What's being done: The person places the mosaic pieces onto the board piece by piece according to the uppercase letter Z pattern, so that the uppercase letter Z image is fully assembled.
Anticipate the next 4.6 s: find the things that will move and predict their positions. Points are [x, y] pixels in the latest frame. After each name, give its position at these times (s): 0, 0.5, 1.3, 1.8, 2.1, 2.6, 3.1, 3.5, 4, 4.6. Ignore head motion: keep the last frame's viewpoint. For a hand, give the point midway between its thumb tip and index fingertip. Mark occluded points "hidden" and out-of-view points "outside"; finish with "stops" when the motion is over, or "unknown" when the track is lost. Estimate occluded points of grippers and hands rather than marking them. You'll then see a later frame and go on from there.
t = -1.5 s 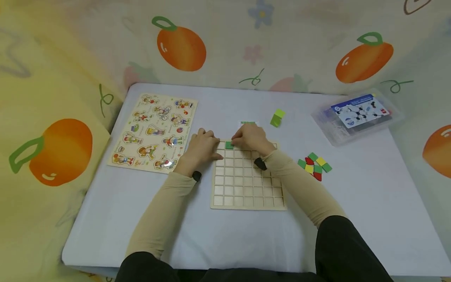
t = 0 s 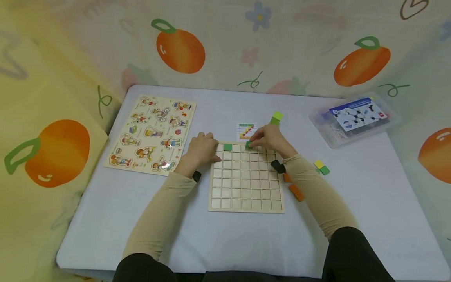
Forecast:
green square tile: [249, 146] [237, 147] stops
green square tile: [325, 170] [325, 170] [325, 170] [324, 169] [324, 168] [277, 146] [244, 147] stops
right hand: [246, 144] [232, 147] [301, 155] [322, 170] [325, 171] [276, 146] [241, 148] [245, 146] [287, 158] [291, 162]

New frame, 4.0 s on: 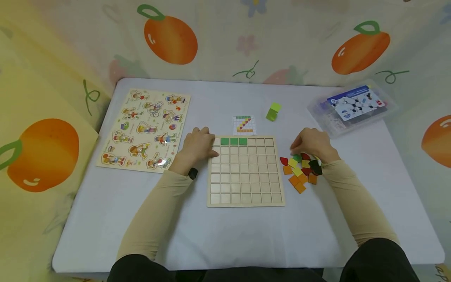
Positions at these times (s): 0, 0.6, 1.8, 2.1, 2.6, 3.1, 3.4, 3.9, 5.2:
green square tile: [297, 157] [295, 157] [251, 142] stops
green square tile: [314, 163] [314, 163] [314, 163] [314, 163] [314, 163] [313, 163] [314, 165] [313, 164] [260, 142]
right hand: [285, 151] [290, 155] [247, 141] [256, 138] [294, 155] [308, 163] [310, 162] [308, 166] [254, 140]

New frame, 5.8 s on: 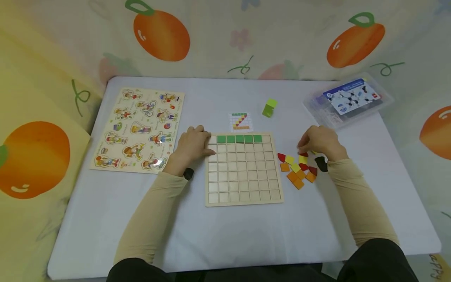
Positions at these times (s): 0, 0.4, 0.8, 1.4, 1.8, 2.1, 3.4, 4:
red quarter-circle tile: [303, 154] [303, 151] [275, 142] [258, 147] stops
yellow square tile: [314, 149] [314, 149] [314, 149] [314, 149] [314, 149] hidden [266, 140] [249, 146]
right hand: [293, 150] [296, 155] [273, 141] [256, 146] [259, 144] [290, 145] [263, 139] [246, 146]

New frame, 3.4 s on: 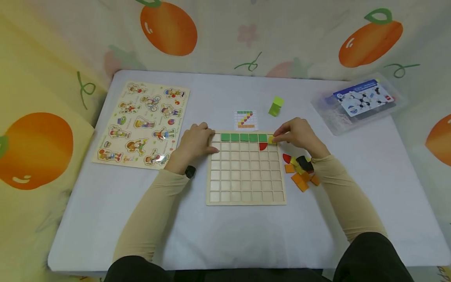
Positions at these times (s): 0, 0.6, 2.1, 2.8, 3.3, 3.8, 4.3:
yellow square tile: [271, 140] [253, 146] stops
yellow square tile: [294, 161] hidden [294, 160] [294, 159] [275, 153] [253, 150] [245, 155]
right hand: [269, 139] [251, 146] [290, 161] [290, 160] [272, 152] [252, 150] [241, 153]

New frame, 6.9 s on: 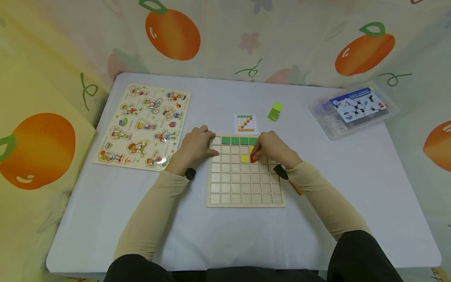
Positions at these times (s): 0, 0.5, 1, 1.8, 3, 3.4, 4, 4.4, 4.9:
red quarter-circle tile: hidden hidden [307, 171] [307, 172] [289, 159] [257, 162] [245, 167] stops
right hand: [248, 157] [247, 159] [280, 159] [301, 164] [283, 158] [254, 161] [242, 167] [250, 165] [284, 163]

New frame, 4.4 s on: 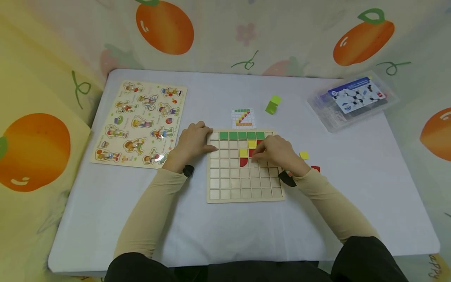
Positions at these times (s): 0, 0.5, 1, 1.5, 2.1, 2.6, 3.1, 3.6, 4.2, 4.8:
yellow square tile: [304, 156] [303, 155] [303, 154] [297, 151] [241, 156] [234, 163] stops
red quarter-circle tile: [316, 168] [316, 168] [316, 168] [316, 168] [316, 168] [316, 168] [316, 168] [317, 170] [319, 171] [294, 156]
right hand: [248, 160] [282, 157] [297, 154] [292, 147] [237, 155] [229, 162] [243, 158] [287, 159] [313, 169] [289, 153]

